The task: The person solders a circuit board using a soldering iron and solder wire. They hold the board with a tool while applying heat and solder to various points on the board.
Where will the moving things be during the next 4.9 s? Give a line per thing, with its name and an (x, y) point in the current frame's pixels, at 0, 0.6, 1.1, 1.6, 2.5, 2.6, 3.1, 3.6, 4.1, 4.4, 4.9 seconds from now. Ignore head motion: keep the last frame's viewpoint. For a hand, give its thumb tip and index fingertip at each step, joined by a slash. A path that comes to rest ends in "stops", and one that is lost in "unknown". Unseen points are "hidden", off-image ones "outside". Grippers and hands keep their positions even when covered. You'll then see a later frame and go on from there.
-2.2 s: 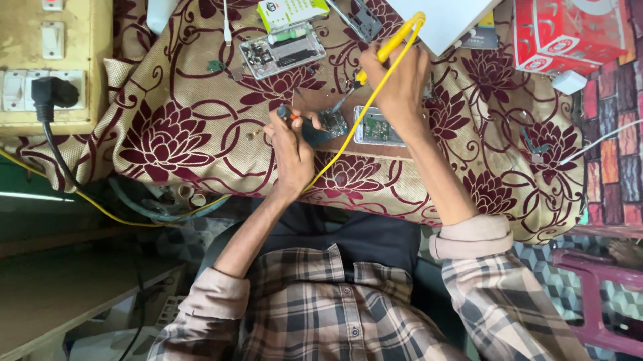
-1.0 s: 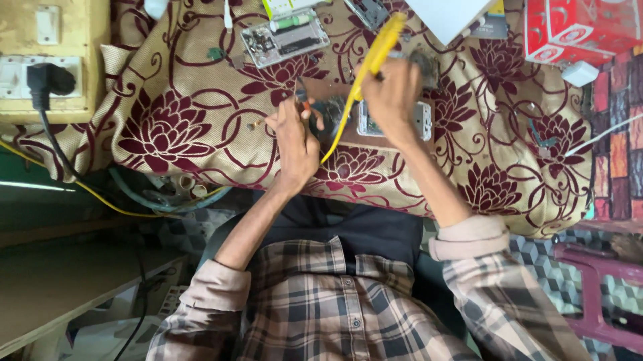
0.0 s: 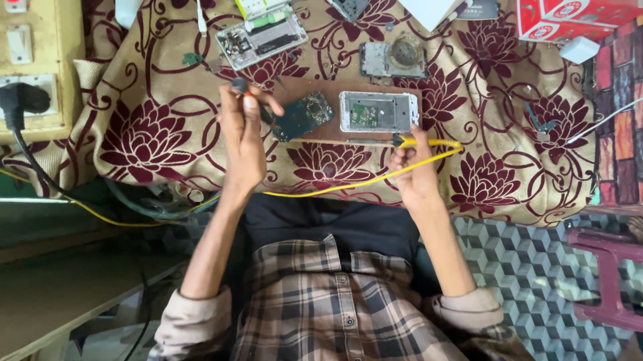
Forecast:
yellow soldering iron: (407, 141) (440, 150) (404, 152) (381, 157) (388, 151) (393, 149) (372, 145) (373, 142) (373, 144) (385, 139) (447, 160)
black and orange screwdriver: (256, 104) (258, 116) (255, 100) (266, 122) (265, 121) (261, 121) (256, 117) (256, 116) (257, 116) (257, 116) (291, 110)
left hand: (257, 96)/(262, 93) (258, 138)/(284, 127) (245, 97)/(251, 95) (255, 119)/(261, 118) (255, 116)/(260, 114) (251, 118)/(256, 114) (246, 117)/(249, 111) (246, 117)/(249, 111) (246, 115)/(252, 112) (245, 117)/(250, 112) (293, 115)/(295, 108)
right hand: (416, 127)/(407, 142) (465, 147)/(439, 151) (419, 153)/(408, 150) (396, 156)/(386, 155) (405, 148)/(393, 151) (409, 146)/(395, 151) (387, 143)/(375, 145) (388, 141)/(377, 143) (387, 140)/(379, 142) (401, 136)/(386, 143) (468, 157)/(443, 158)

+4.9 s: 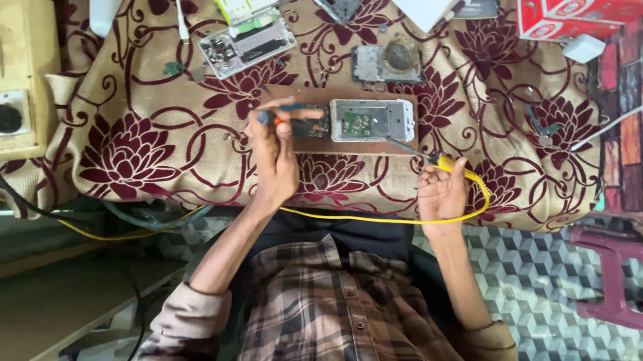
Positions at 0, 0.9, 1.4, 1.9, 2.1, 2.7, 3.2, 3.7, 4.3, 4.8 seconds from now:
yellow soldering iron: (445, 163) (425, 163) (424, 165) (429, 163) (431, 163) (434, 157) (423, 158) (416, 160) stops
black and orange screwdriver: (281, 118) (300, 120) (308, 122) (322, 132) (320, 132) (314, 119) (315, 119) (300, 114) (306, 116) (308, 123)
left hand: (283, 123)/(286, 116) (299, 122)/(294, 104) (306, 119)/(307, 120) (326, 127)/(324, 128) (327, 128)/(325, 126) (315, 117)/(318, 114) (315, 119)/(317, 112) (301, 113)/(302, 110) (304, 116)/(305, 105) (305, 123)/(312, 122)
right hand: (467, 161)/(442, 162) (446, 162)/(434, 166) (445, 165)/(430, 168) (450, 162)/(431, 167) (452, 161)/(433, 165) (454, 156)/(436, 163) (440, 161)/(428, 162) (433, 163)/(422, 164) stops

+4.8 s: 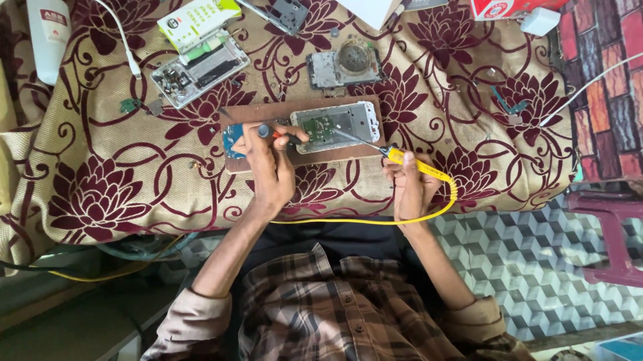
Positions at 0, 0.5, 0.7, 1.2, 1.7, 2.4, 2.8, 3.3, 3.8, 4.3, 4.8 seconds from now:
black and orange screwdriver: (278, 135) (279, 141) (278, 140) (284, 123) (296, 133) (284, 129) (287, 128) (289, 126) (294, 126) stops
left hand: (275, 136)/(281, 134) (279, 135)/(281, 134) (273, 140)/(279, 138) (284, 123)/(288, 116) (291, 147)/(294, 129) (286, 130)/(287, 127) (286, 131)/(287, 129) (291, 126)/(289, 123) (297, 129)/(297, 123) stops

